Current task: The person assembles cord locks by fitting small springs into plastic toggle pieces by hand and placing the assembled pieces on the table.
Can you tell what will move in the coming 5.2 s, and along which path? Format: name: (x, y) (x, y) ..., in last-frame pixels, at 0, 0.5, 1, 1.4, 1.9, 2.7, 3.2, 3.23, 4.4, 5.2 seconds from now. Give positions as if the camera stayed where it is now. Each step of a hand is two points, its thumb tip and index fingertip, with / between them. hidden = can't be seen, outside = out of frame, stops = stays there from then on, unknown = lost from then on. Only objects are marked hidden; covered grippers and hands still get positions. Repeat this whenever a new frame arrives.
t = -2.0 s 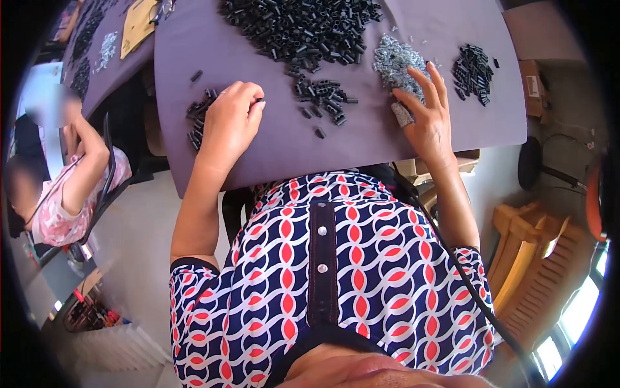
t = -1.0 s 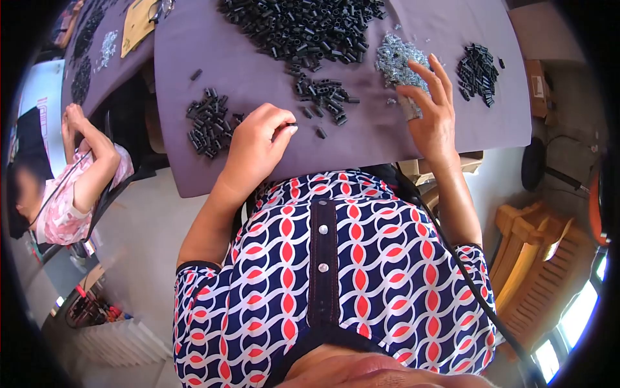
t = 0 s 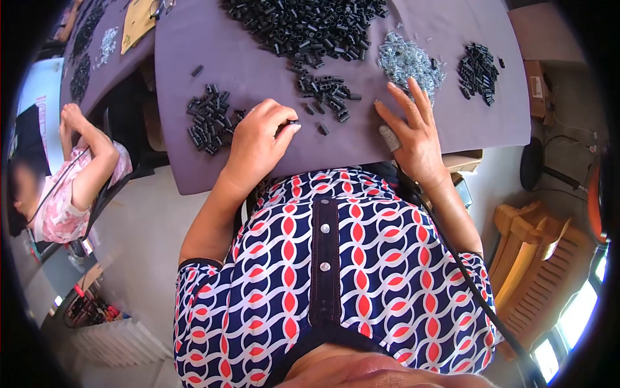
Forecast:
black plastic cord lock barrel: (293, 122) (295, 121) (297, 120) (306, 124) (314, 130) (326, 137) (331, 145) (332, 148) (298, 133) (320, 162)
small metal spring: hidden hidden hidden hidden (385, 93) (336, 135) hidden hidden hidden hidden
right hand: (399, 133)/(379, 106) (407, 112)/(395, 81) (403, 111)/(390, 89) (395, 113)/(384, 92) (396, 104)/(390, 93) (352, 139)/(343, 126) (344, 149)/(339, 135) (342, 153)/(338, 139) (336, 119)/(309, 104) (346, 105)/(321, 83)

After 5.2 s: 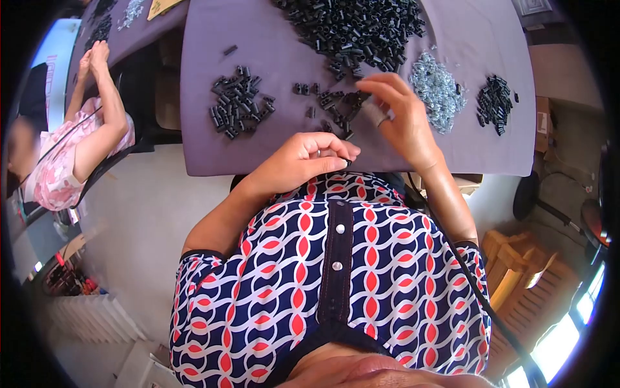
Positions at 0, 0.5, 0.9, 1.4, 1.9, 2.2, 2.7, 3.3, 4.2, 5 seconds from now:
black plastic cord lock barrel: (347, 164) (328, 145) (357, 149) (326, 139) (324, 138) (325, 132) (329, 124) (356, 129) (352, 123) (353, 130)
black plastic cord lock plunger: hidden hidden hidden hidden hidden hidden (356, 112) (374, 126) (357, 123) (358, 130)
left hand: (343, 160)/(350, 158) (319, 148)/(327, 145) (349, 151)/(357, 149) (320, 141)/(326, 137) (318, 141)/(324, 137) (317, 129)/(327, 126) (321, 124)/(327, 121) (348, 129)/(353, 126) (345, 123)/(349, 121) (347, 131)/(348, 127)
right hand: (378, 113)/(360, 88) (398, 122)/(381, 99) (380, 124)/(360, 102) (385, 125)/(363, 105) (373, 110)/(358, 94) (349, 107)/(347, 104) (359, 117)/(353, 109) (381, 128)/(370, 122) (358, 135)/(358, 123) (368, 139)/(366, 129)

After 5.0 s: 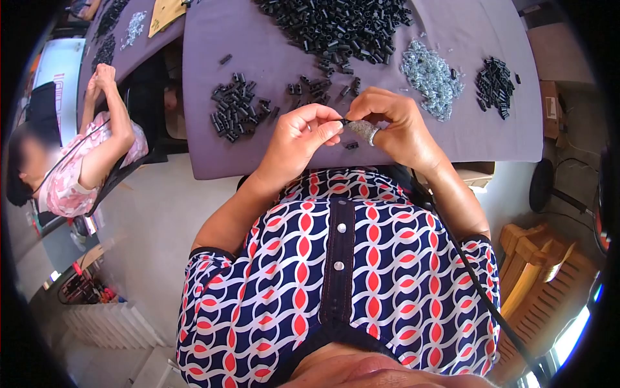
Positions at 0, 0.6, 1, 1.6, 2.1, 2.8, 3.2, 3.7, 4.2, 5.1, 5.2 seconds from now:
black plastic cord lock barrel: (342, 122) (341, 143) (344, 139) (348, 123) (363, 129) (357, 131) (358, 139) (358, 138) (361, 133) (362, 144) (361, 143)
black plastic cord lock plunger: (348, 121) (345, 143) (349, 137) (354, 120) (365, 125) (358, 125) (360, 135) (359, 134) (361, 129) (365, 139) (364, 137)
left hand: (336, 124)/(339, 120) (339, 143)/(344, 138) (340, 141)/(343, 136) (341, 125)/(349, 123) (352, 130)/(363, 128) (347, 130)/(360, 132) (354, 142)/(365, 139) (352, 143)/(358, 139) (357, 140)/(360, 133) (351, 133)/(367, 140) (351, 132)/(366, 138)
right hand: (358, 129)/(354, 119) (367, 149)/(351, 138) (356, 146)/(354, 137) (370, 140)/(357, 90) (355, 147)/(344, 103) (351, 146)/(347, 109) (355, 148)/(351, 121) (356, 151)/(352, 121) (365, 144)/(351, 114) (354, 157)/(346, 118) (354, 156)/(346, 118)

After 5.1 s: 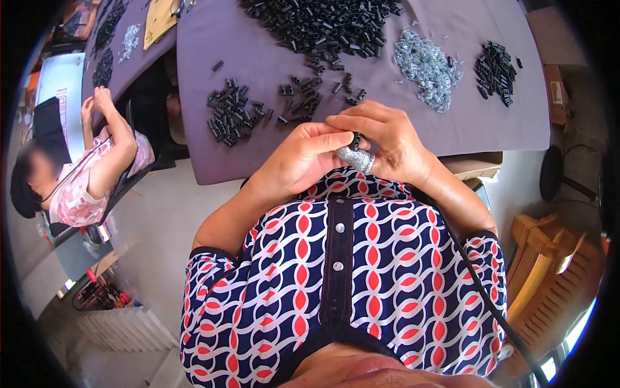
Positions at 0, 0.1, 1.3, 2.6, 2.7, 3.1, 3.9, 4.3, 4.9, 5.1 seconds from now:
black plastic cord lock barrel: hidden hidden hidden hidden (322, 104) (331, 114) (343, 121) (341, 117) (345, 121) (344, 124)
small metal spring: hidden hidden hidden hidden hidden hidden hidden (396, 88) (351, 121) (350, 124)
left hand: (342, 133)/(359, 138) (341, 131)/(358, 136) (338, 132)/(341, 124) (316, 101)/(322, 90) (318, 106)/(323, 97) (330, 119)/(332, 112) (341, 125)/(348, 116) (337, 123)/(342, 117) (344, 128)/(348, 120) (343, 131)/(347, 122)
right hand: (347, 156)/(335, 117) (348, 155)/(336, 118) (430, 78)/(431, 47) (396, 101)/(378, 78) (415, 100)/(399, 76) (417, 112)/(403, 85) (430, 96)/(411, 73) (416, 96)/(401, 84) (370, 119)/(359, 112) (366, 124)/(357, 115)

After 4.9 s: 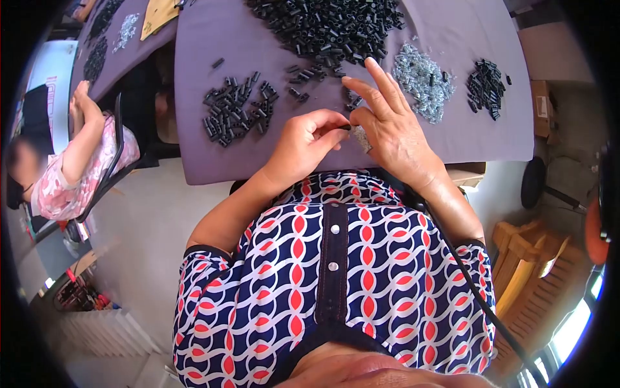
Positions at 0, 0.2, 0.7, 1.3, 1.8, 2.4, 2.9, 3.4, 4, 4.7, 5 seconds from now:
black plastic cord lock barrel: (345, 127) (343, 130) (345, 146) (325, 132) (324, 129) (334, 129) (337, 150) (341, 123) (351, 137) (328, 125) (340, 128)
black plastic cord lock plunger: hidden hidden hidden hidden (338, 92) (339, 128) (340, 151) (345, 120) (354, 132) (331, 125) hidden
left hand: (344, 133)/(347, 126) (342, 137)/(345, 128) (338, 149)/(345, 146) (320, 137)/(326, 133) (320, 133)/(325, 130) (330, 133)/(334, 128) (330, 144)/(339, 148) (335, 126)/(341, 122) (344, 131)/(357, 136) (329, 132)/(332, 126) (359, 136)/(362, 134)
right hand: (369, 126)/(360, 119) (365, 131)/(358, 122) (371, 125)/(369, 109) (364, 103)/(354, 89) (354, 106)/(347, 91) (348, 137)/(341, 125) (368, 152)/(344, 143) (365, 143)/(337, 92) (343, 148)/(338, 115) (361, 134)/(360, 97) (359, 147)/(349, 123)

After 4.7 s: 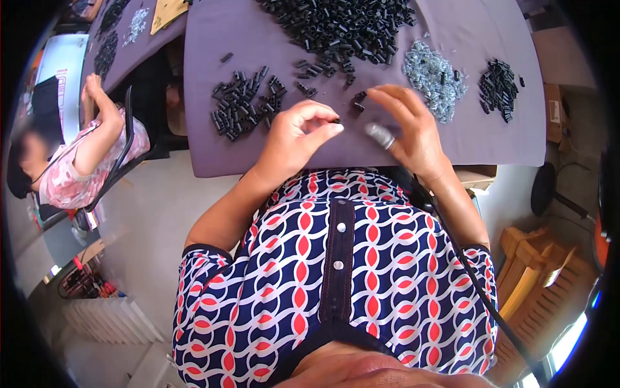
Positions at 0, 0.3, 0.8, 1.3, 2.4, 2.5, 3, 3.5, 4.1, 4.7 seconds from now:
black plastic cord lock barrel: (335, 121) (348, 125) (369, 132) (488, 78) hidden hidden hidden hidden hidden hidden
left hand: (336, 129)/(339, 122) (367, 133)/(370, 132) (365, 131)/(366, 131) (309, 95)/(299, 79) (277, 100)/(276, 85) (287, 87)/(287, 70) (288, 88)/(287, 77) (298, 100)/(301, 81) (293, 77)/(293, 66) (321, 75)/(320, 63)
right hand: (369, 132)/(369, 94) (366, 144)/(357, 120) (370, 143)/(363, 118) (485, 90)/(489, 75) (363, 96)/(350, 68) (359, 90)/(351, 64) (401, 98)/(392, 73) (432, 101)/(426, 77) (434, 107)/(429, 84) (430, 109)/(424, 88)

